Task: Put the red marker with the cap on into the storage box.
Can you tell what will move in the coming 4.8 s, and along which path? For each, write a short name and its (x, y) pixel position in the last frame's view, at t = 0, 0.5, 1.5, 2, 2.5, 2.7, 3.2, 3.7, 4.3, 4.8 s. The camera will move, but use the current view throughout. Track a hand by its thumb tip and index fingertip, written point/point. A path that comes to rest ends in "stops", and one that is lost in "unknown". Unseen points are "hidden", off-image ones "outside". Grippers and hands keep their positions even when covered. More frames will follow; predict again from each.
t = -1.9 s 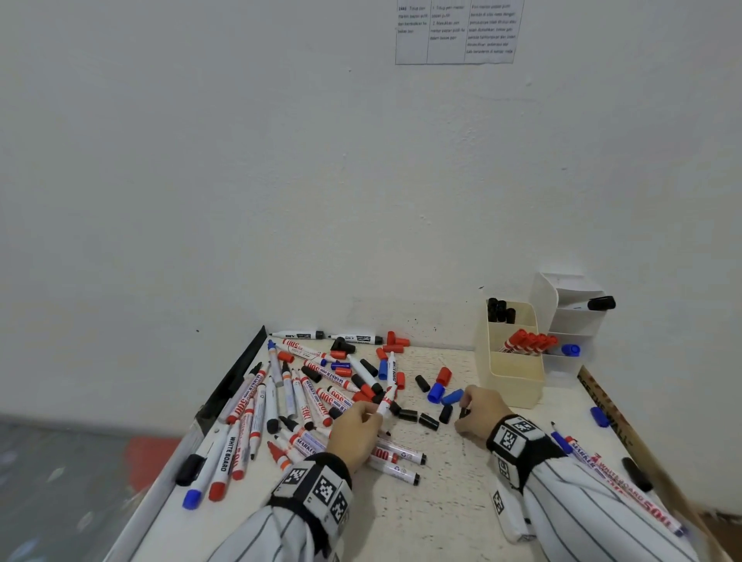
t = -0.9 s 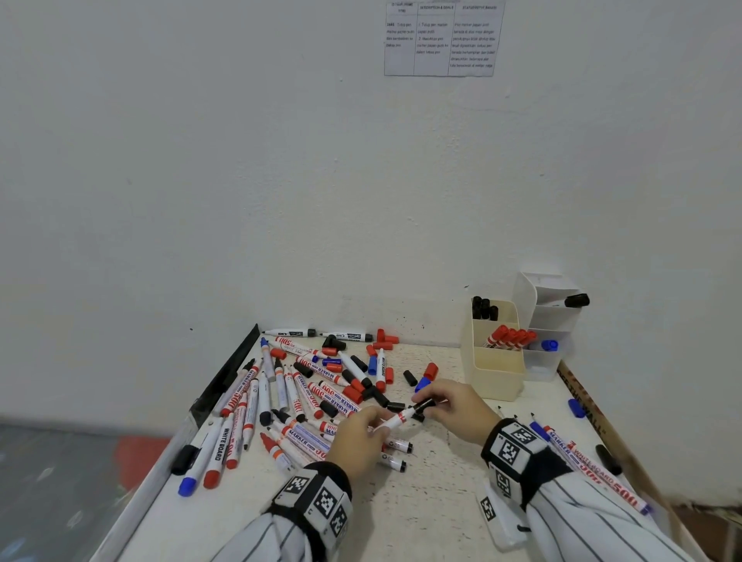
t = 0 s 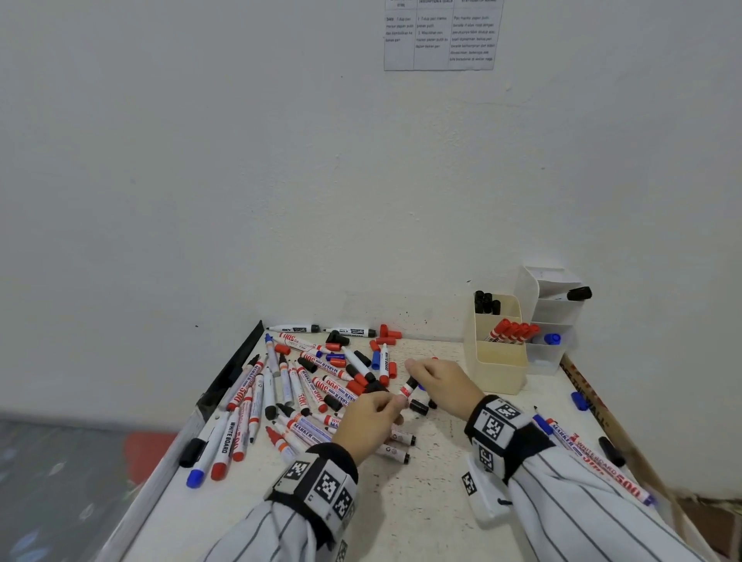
white marker with black tip: (405, 392) (425, 383) (511, 295) (507, 295) (506, 308) stops
black marker cap: (413, 381) (450, 356) (534, 278) (514, 287) (498, 300) (507, 306) stops
white marker with black tip: (391, 453) (391, 453) (387, 383) (382, 364) (366, 360) (357, 359) (327, 377) (357, 385) (409, 408) (420, 410)
black marker cap: (413, 371) (413, 371) (413, 371) (413, 371) (413, 371) (413, 371) (406, 372) (412, 339) (441, 382) (447, 393)
left hand: (403, 389)/(407, 410) (387, 437)/(390, 439) (384, 398)/(390, 394) (375, 388)/(377, 373) (370, 384)/(367, 371) (360, 382)/(358, 369) (333, 404)/(332, 392) (358, 410)/(357, 396) (392, 424)/(402, 407) (418, 405)/(416, 398)
right hand: (405, 359)/(425, 386) (446, 336)/(461, 361) (531, 276)/(530, 269) (508, 287)/(510, 285) (495, 300)/(495, 300) (456, 305)/(448, 305) (405, 380)/(400, 378) (409, 339)/(401, 327) (440, 389)/(428, 382) (438, 370)/(458, 401)

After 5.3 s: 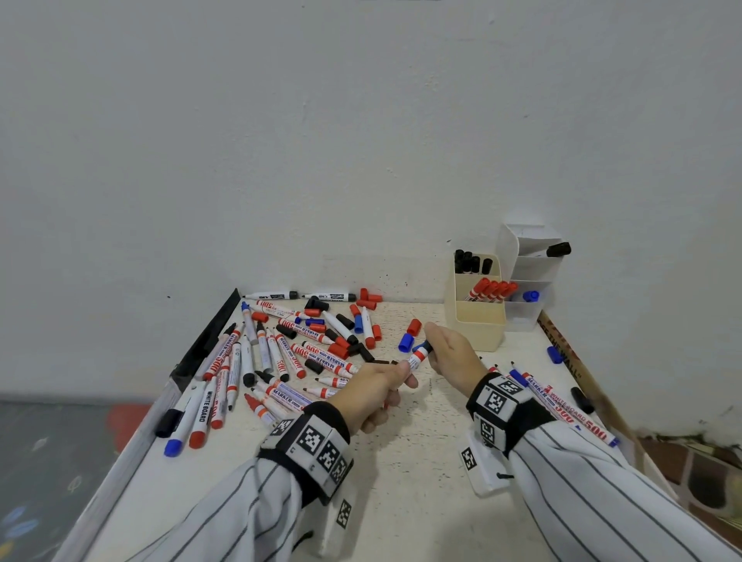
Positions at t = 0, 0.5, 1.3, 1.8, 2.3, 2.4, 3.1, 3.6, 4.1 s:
white marker with black tip: (414, 360) (399, 362) (408, 360) (414, 341) (469, 255) (474, 253) (472, 264) hidden hidden
black marker cap: (428, 345) (426, 342) (421, 351) (452, 324) (498, 242) (501, 235) (474, 255) hidden hidden
white marker with red tip and red lettering: (364, 399) (364, 399) (364, 399) (364, 399) (378, 417) (373, 405) (347, 344) (331, 344) (334, 348)
left hand: (404, 356)/(414, 383) (412, 363)/(408, 357) (407, 359)/(411, 373) (377, 396)/(372, 401) (376, 382)/(372, 385) (375, 370)/(373, 371) (354, 348)/(345, 329) (335, 347)/(328, 328) (338, 352)/(334, 334)
right hand: (425, 322)/(428, 351) (423, 321)/(430, 349) (416, 330)/(426, 358) (449, 307)/(454, 334) (490, 237)/(490, 233) (495, 232)/(495, 229) (475, 261)/(474, 260) (381, 315)/(373, 302) (382, 333)/(380, 326)

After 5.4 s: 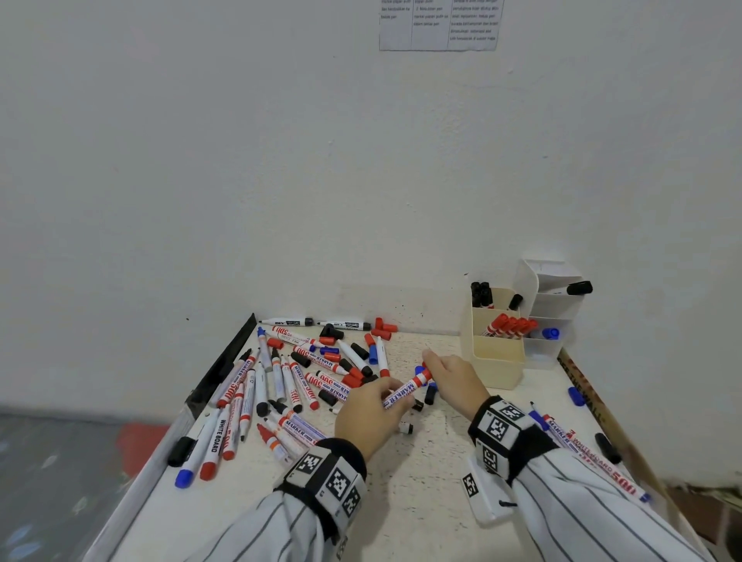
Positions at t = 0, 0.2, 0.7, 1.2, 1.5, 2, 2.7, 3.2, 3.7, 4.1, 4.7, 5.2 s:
white marker with red tip and red lettering: (402, 392) (407, 388) (419, 363) (485, 303) (487, 315) (487, 318) stops
red marker cap: (424, 377) (425, 373) (426, 352) (498, 277) (498, 293) (495, 302) (491, 314) stops
red whiteboard marker with black lettering: (381, 357) (381, 357) (381, 357) (381, 357) (381, 359) (389, 352) (369, 351) (385, 368) (392, 387) (393, 392) (398, 392) (410, 391)
wide red marker cap: (429, 360) (429, 360) (429, 360) (429, 360) (429, 360) (429, 360) (431, 360) (431, 341) (416, 368) (414, 379) (420, 378) (421, 383)
left hand: (414, 391)/(411, 384) (415, 386)/(417, 396) (418, 360)/(423, 388) (398, 382)/(389, 379) (396, 377)/(394, 371) (398, 371)/(397, 365) (370, 371)/(364, 344) (378, 385)/(379, 368) (384, 397)/(388, 378) (384, 394)/(386, 386) (382, 394)/(390, 393) (400, 386)/(407, 403)
right hand: (423, 348)/(431, 381) (426, 348)/(430, 377) (418, 336)/(428, 357) (489, 275)/(491, 273) (488, 294)/(491, 288) (466, 305)/(458, 302) (433, 357)/(428, 351) (431, 345)/(425, 333) (417, 370)/(407, 356) (417, 370)/(408, 365) (410, 370)/(409, 359) (421, 360)/(422, 385)

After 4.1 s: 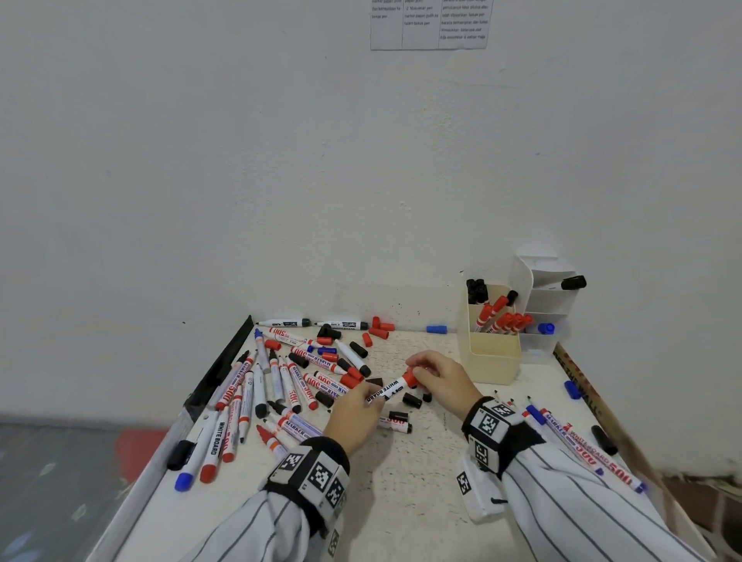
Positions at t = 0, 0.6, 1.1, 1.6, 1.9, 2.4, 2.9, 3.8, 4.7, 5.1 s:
red whiteboard marker with black lettering: (391, 389) (396, 391) (407, 389) (418, 378) (413, 379) (406, 381) (372, 367) (560, 315) (530, 328) (530, 328)
wide red marker cap: (412, 377) (418, 375) (419, 380) (429, 369) (429, 370) (417, 372) (393, 347) (593, 302) (547, 328) (543, 328)
white marker with red tip and red lettering: hidden hidden hidden hidden hidden hidden (317, 450) (342, 375) (375, 368) (372, 373)
left hand: (382, 392)/(384, 384) (380, 392)/(388, 391) (397, 383)/(405, 400) (413, 372)/(421, 395) (418, 376)/(415, 389) (410, 373)/(413, 395) (295, 430)/(282, 418) (345, 375)/(345, 367) (375, 369)/(378, 363) (373, 372)/(369, 359)
right hand: (414, 367)/(405, 362) (407, 367)/(406, 357) (419, 357)/(419, 382) (428, 345)/(430, 367) (430, 351)/(433, 373) (417, 346)/(424, 375) (386, 333)/(390, 340) (591, 300)/(585, 289) (549, 334)/(546, 326) (552, 342)/(542, 328)

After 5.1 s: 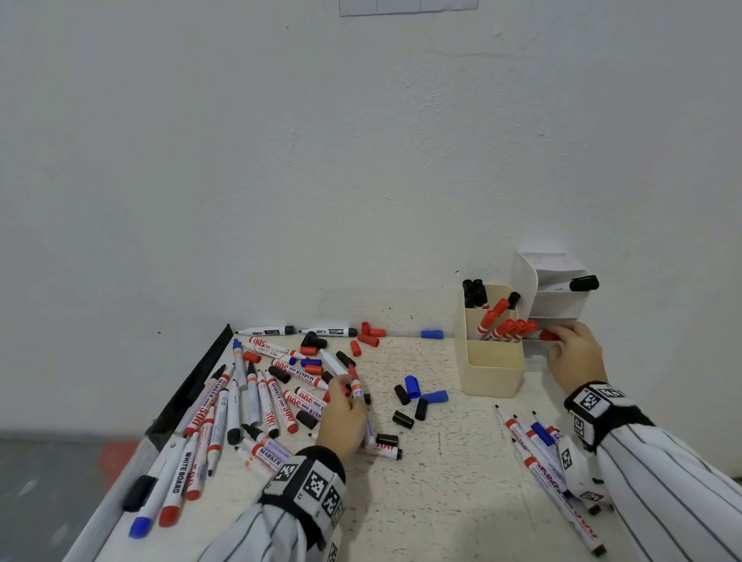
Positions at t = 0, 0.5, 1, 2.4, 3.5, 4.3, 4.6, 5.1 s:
white marker with red tip and red lettering: (357, 392) (332, 386) (310, 376) (361, 397) (479, 301) (475, 331) stops
red marker cap: (369, 340) (369, 340) (369, 340) (376, 380) (508, 275) (478, 320) stops
white marker with black tip: (380, 450) (380, 450) (380, 450) (380, 450) (378, 447) (358, 466) (348, 455) (341, 423)
left hand: (357, 391)/(354, 375) (333, 390)/(331, 373) (313, 381)/(306, 364) (363, 395)/(366, 385) (356, 436)/(358, 429) (355, 429)/(362, 425) (343, 423)/(349, 411) (344, 427)/(341, 404)
right hand: (560, 350)/(548, 335) (577, 314)/(572, 306) (378, 331)/(368, 325) (372, 363)/(375, 374) (507, 268)/(501, 270) (488, 319)/(476, 322) (417, 369)/(404, 367) (393, 421)/(379, 412)

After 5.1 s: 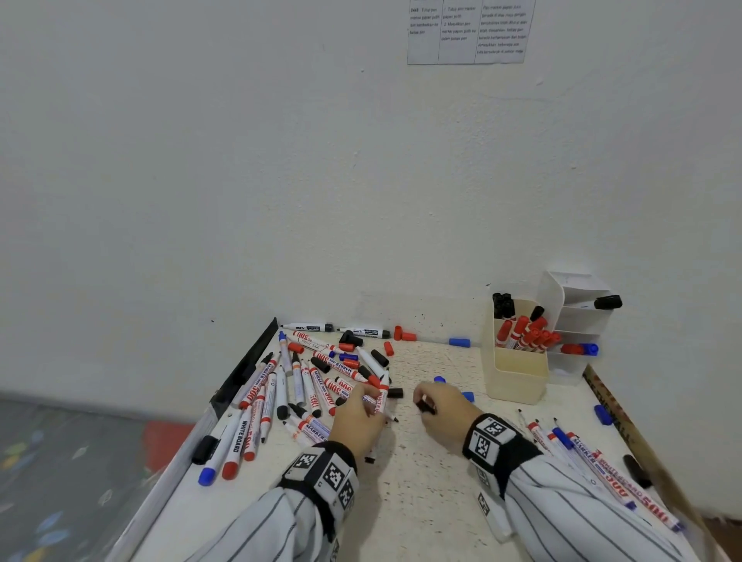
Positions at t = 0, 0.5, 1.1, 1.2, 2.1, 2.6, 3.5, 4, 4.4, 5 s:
white marker with black tip: (379, 408) (400, 405) (414, 413) (420, 409) (566, 394) (610, 404) (510, 286) (499, 301) hidden hidden
black marker cap: (425, 407) (429, 380) (437, 397) (442, 397) (588, 357) (639, 371) (532, 268) (507, 285) (499, 302) hidden
white marker with black tip: (580, 494) (580, 494) (580, 494) (580, 494) (580, 494) (585, 504) (451, 407) (420, 409) (402, 364) (390, 368)
left hand: (383, 410)/(381, 390) (394, 418)/(402, 399) (428, 421)/(423, 400) (427, 413)/(427, 401) (526, 438)/(516, 415) (574, 490)/(578, 486) (449, 390)/(449, 383) (430, 381)/(438, 368) (410, 367)/(413, 350) (391, 365)/(387, 362)
right hand: (425, 411)/(413, 403) (433, 382)/(420, 371) (431, 369)/(449, 402) (437, 368)/(453, 402) (575, 356)/(572, 358) (625, 369)/(622, 368) (529, 267)/(527, 263) (508, 281)/(509, 275) (499, 307)/(498, 310) (425, 419)/(419, 406)

